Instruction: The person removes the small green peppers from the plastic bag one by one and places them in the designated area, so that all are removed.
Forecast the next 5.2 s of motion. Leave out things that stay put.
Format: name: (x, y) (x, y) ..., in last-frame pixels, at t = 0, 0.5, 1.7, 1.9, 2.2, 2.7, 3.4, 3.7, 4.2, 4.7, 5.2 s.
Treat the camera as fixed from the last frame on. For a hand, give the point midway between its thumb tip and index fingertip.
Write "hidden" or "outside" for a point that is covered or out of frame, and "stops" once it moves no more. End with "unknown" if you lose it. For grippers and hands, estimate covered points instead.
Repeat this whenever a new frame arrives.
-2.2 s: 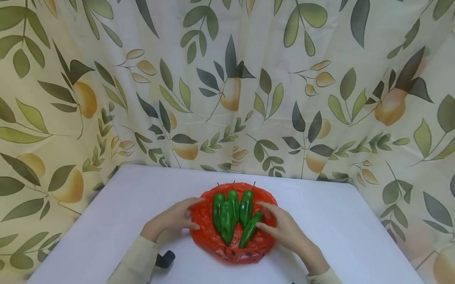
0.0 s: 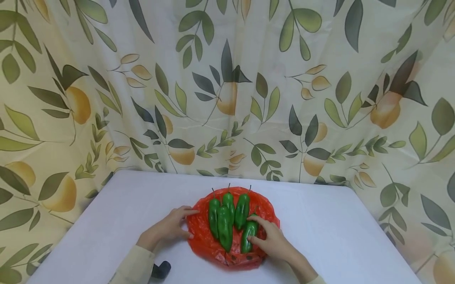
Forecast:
green pepper: (249, 236) (252, 228) (296, 214) (297, 219) stops
right hand: (254, 228) (256, 219) (300, 206) (300, 209) (298, 211) (297, 212) (295, 202) (281, 203) (258, 212) (249, 214) (246, 218)

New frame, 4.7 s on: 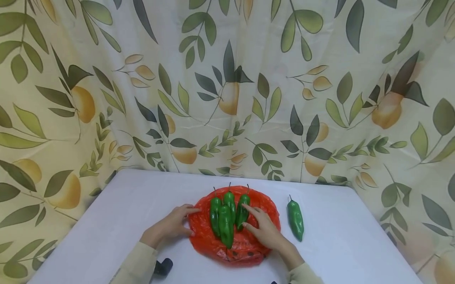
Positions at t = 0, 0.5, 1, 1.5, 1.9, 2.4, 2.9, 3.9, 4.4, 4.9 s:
green pepper: (242, 211) (244, 211) (245, 211) (248, 206) (253, 206) (267, 203) (284, 197) (307, 204) (314, 210) (313, 216)
right hand: (250, 213) (247, 217) (249, 218) (253, 211) (258, 212) (272, 211) (289, 203) (311, 206) (317, 208) (316, 214)

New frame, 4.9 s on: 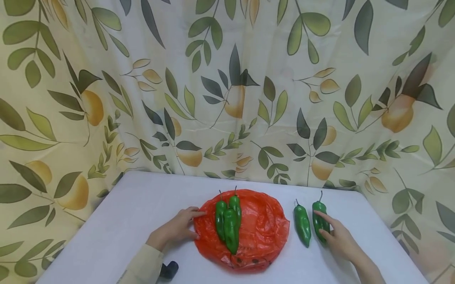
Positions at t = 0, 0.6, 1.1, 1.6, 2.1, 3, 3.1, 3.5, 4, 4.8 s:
right hand: (324, 219) (321, 223) (322, 221) (328, 213) (315, 208) (255, 209) (252, 210) (243, 221) (238, 229) (235, 235)

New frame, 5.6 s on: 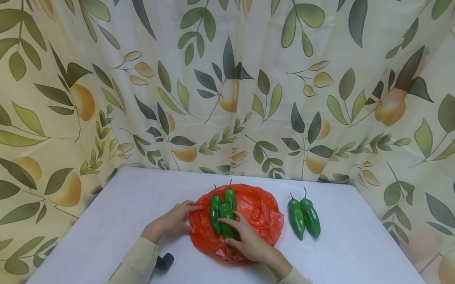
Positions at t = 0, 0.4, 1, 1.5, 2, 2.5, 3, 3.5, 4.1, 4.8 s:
green pepper: (227, 222) (230, 220) (236, 210) (245, 205) (261, 194) (278, 188) (299, 195) (316, 195) (319, 200) (324, 205)
right hand: (228, 229) (231, 226) (240, 216) (247, 209) (263, 198) (281, 191) (300, 196) (317, 193) (322, 193) (326, 197)

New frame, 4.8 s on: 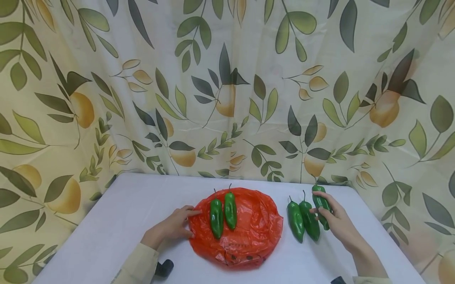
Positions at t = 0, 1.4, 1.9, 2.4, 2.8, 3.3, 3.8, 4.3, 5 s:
green pepper: (322, 207) (326, 221) stops
right hand: (324, 199) (330, 212) (329, 213) (329, 212) (331, 209) (331, 202) (315, 200) (301, 203) (283, 209)

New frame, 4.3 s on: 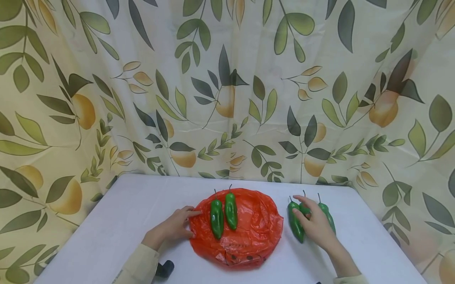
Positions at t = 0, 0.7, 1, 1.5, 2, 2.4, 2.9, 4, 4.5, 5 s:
green pepper: (231, 211) (231, 211) (231, 211) (231, 211) (231, 211) (231, 211) (231, 212) (234, 211) (235, 218) (243, 214)
right hand: (301, 203) (283, 209) (278, 212) (264, 209) (252, 208) (242, 210) (236, 212) (238, 218) (240, 222) (247, 217)

